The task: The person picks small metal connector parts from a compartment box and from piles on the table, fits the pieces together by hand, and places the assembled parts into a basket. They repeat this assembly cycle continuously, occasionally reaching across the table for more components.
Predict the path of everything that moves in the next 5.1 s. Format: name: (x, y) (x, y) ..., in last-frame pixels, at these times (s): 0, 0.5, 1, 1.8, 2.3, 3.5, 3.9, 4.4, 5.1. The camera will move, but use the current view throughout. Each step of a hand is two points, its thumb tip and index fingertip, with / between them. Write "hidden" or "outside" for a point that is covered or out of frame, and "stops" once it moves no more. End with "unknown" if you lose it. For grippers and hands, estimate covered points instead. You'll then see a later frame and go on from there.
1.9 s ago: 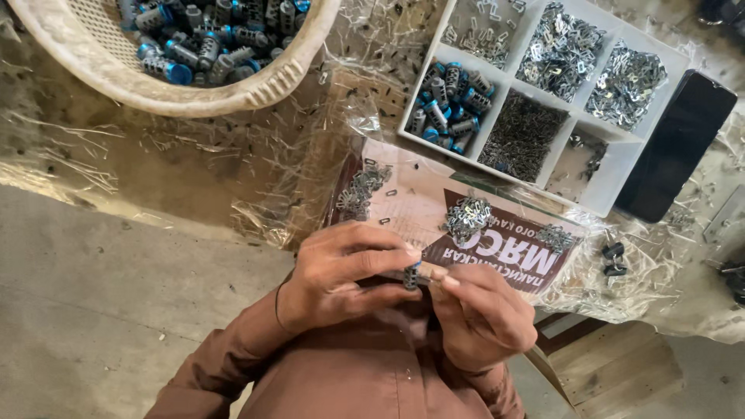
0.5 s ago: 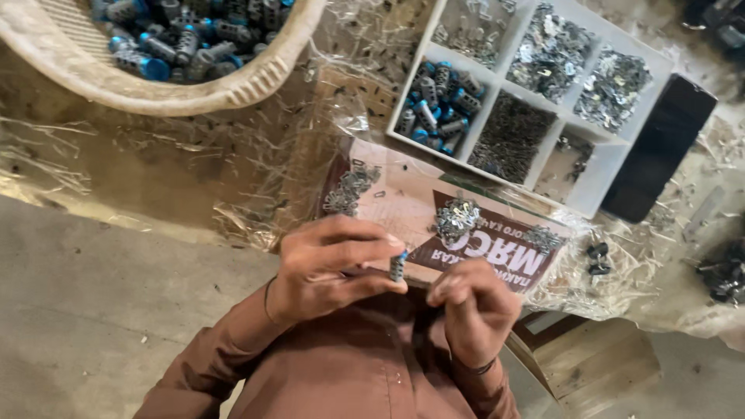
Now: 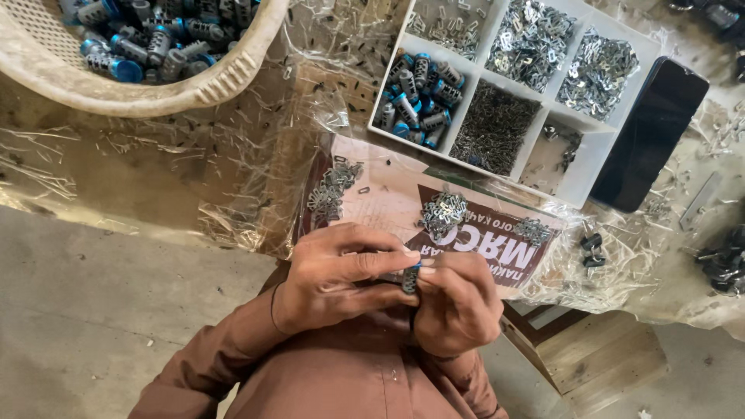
grey lock cylinder with blue cap: (411, 278) (336, 240) (413, 283) (442, 288) (437, 285) (450, 285) (393, 239) (397, 250) (450, 292)
left hand: (406, 296)/(411, 255) (343, 261)/(329, 217) (407, 302)/(413, 264) (429, 302)/(448, 267) (425, 294)/(444, 267) (436, 292)/(455, 266) (392, 252)/(383, 215) (396, 265)/(390, 228) (439, 307)/(454, 271)
right hand: (423, 268)/(435, 266) (357, 257)/(372, 206) (446, 282)/(456, 275) (453, 287)/(460, 287) (440, 285)/(452, 282) (456, 292)/(463, 286) (392, 261)/(401, 254) (402, 286)/(440, 252) (456, 304)/(481, 307)

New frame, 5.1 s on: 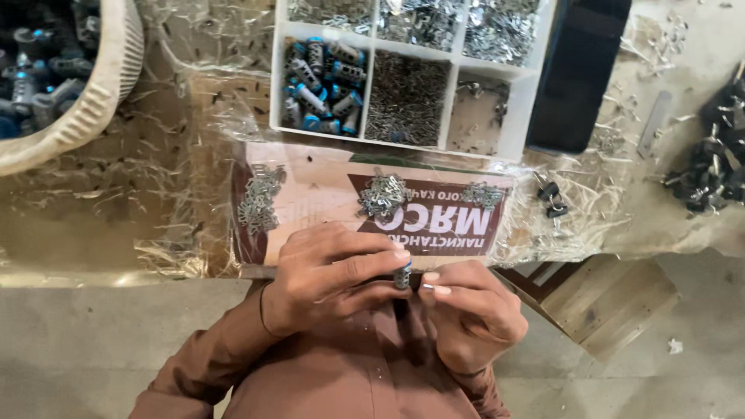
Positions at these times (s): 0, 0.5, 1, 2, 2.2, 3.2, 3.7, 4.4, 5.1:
grey lock cylinder with blue cap: (403, 275) (400, 274) (403, 284) (411, 282) (407, 285) (262, 251) (371, 282) (389, 278) (397, 287)
left hand: (397, 291)/(399, 254) (392, 289)/(399, 256) (400, 303)/(404, 263) (407, 299)/(412, 261) (403, 304)/(407, 261) (280, 269)/(243, 230) (364, 303)/(364, 258) (384, 305)/(383, 254) (389, 303)/(401, 269)
right hand: (421, 284)/(441, 282) (417, 273)/(415, 272) (435, 247)/(466, 223) (426, 293)/(442, 291) (416, 284)/(427, 280) (329, 268)/(336, 232) (387, 297)/(390, 291) (427, 286)/(437, 292) (403, 303)/(424, 289)

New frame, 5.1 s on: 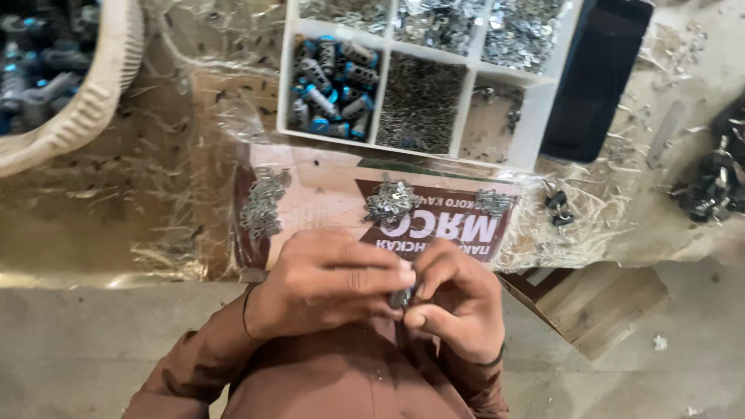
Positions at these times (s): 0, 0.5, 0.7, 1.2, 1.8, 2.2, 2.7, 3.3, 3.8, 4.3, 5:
grey lock cylinder with blue cap: (402, 293) (403, 293) (410, 291) (420, 296) (421, 289) (421, 292) (431, 298) (425, 266) (405, 254) (426, 277) (421, 283)
left hand: (393, 309)/(407, 276) (395, 312)/(405, 269) (403, 314)/(415, 270) (411, 316)/(426, 277) (410, 305)/(422, 268) (409, 310)/(423, 271) (419, 306)/(442, 279) (420, 288)/(425, 251) (404, 274)/(405, 233) (418, 295)/(427, 258) (412, 291)/(428, 260)
right hand: (406, 307)/(427, 294) (418, 280)/(447, 241) (430, 282)/(438, 273) (426, 277)/(451, 234) (431, 290)/(451, 295) (422, 297)/(432, 292) (432, 295)/(445, 274) (453, 259)/(461, 246) (421, 279)/(426, 259) (454, 275)/(467, 271) (433, 285)/(443, 263)

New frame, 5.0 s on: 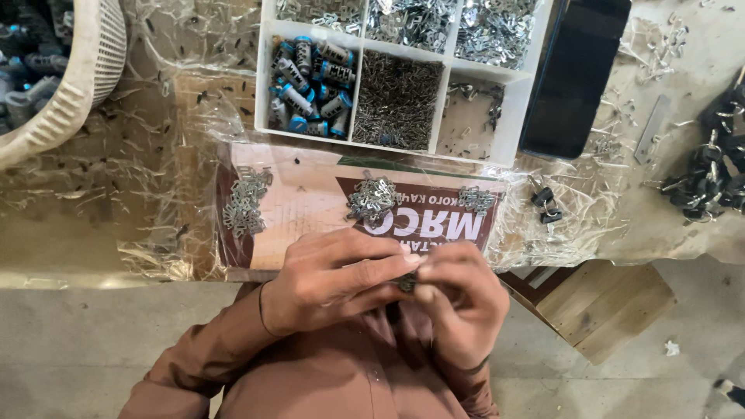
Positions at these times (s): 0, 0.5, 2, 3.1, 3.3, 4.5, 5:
grey lock cylinder with blue cap: (406, 282) (414, 258) (383, 257) (374, 251) (378, 248) hidden hidden
black-headed keys on a ring: (547, 206) (547, 206) (418, 255) (424, 256) (400, 247) hidden hidden
left hand: (398, 291)/(411, 258) (391, 266)/(409, 247) (377, 261)/(389, 246) (374, 256)/(372, 243) (376, 256)/(368, 241) (279, 213)/(279, 200) (299, 212)/(306, 198)
right hand: (421, 285)/(430, 262) (538, 216)/(569, 205) (414, 265)/(429, 247) (416, 258)/(426, 241) (393, 251)/(398, 233) (549, 135)/(562, 93) outside

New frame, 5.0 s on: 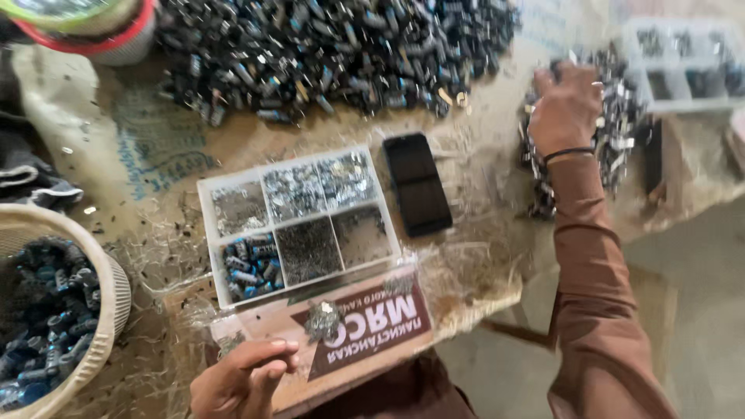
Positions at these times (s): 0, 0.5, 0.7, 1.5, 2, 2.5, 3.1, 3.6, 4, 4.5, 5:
black-headed keys on a ring: hidden (427, 250) (393, 333) (397, 344) (469, 231) (465, 236) stops
grey lock cylinder with blue cap: hidden hidden hidden hidden hidden hidden (333, 304) (271, 256) (292, 255) (291, 261) (292, 264)
left hand: (276, 360)/(279, 346) (344, 333)/(334, 310) (379, 345)/(375, 323) (382, 352)/(367, 345) (226, 291)/(224, 277) (260, 263)/(252, 252) (327, 323)/(320, 294) (282, 265)/(259, 234) (300, 270)/(281, 238) (302, 273)/(281, 246) (300, 277)/(283, 248)
right hand: (535, 103)/(534, 78) (445, 251)/(437, 246) (385, 346)/(383, 333) (400, 349)/(390, 335) (459, 223)/(460, 213) (393, 311)/(386, 304) (342, 307)/(339, 292) (326, 240)/(330, 217) (309, 247)/(307, 236) (319, 247)/(316, 236) (317, 258)/(310, 248)

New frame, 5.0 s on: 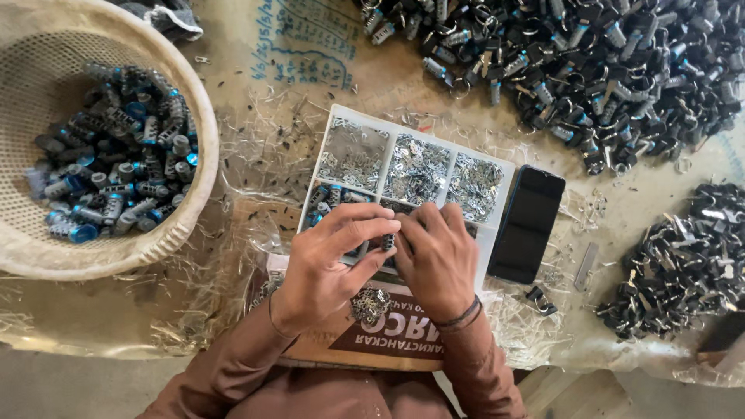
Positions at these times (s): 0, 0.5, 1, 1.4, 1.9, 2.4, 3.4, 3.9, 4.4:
right hand: (397, 235)/(398, 223) (407, 250)/(406, 244) (404, 250)/(410, 246) (402, 233)/(399, 212) (403, 230)/(410, 224) (405, 244)/(407, 230) (408, 237)/(401, 240) (410, 236)/(408, 238) (406, 234)/(408, 237)

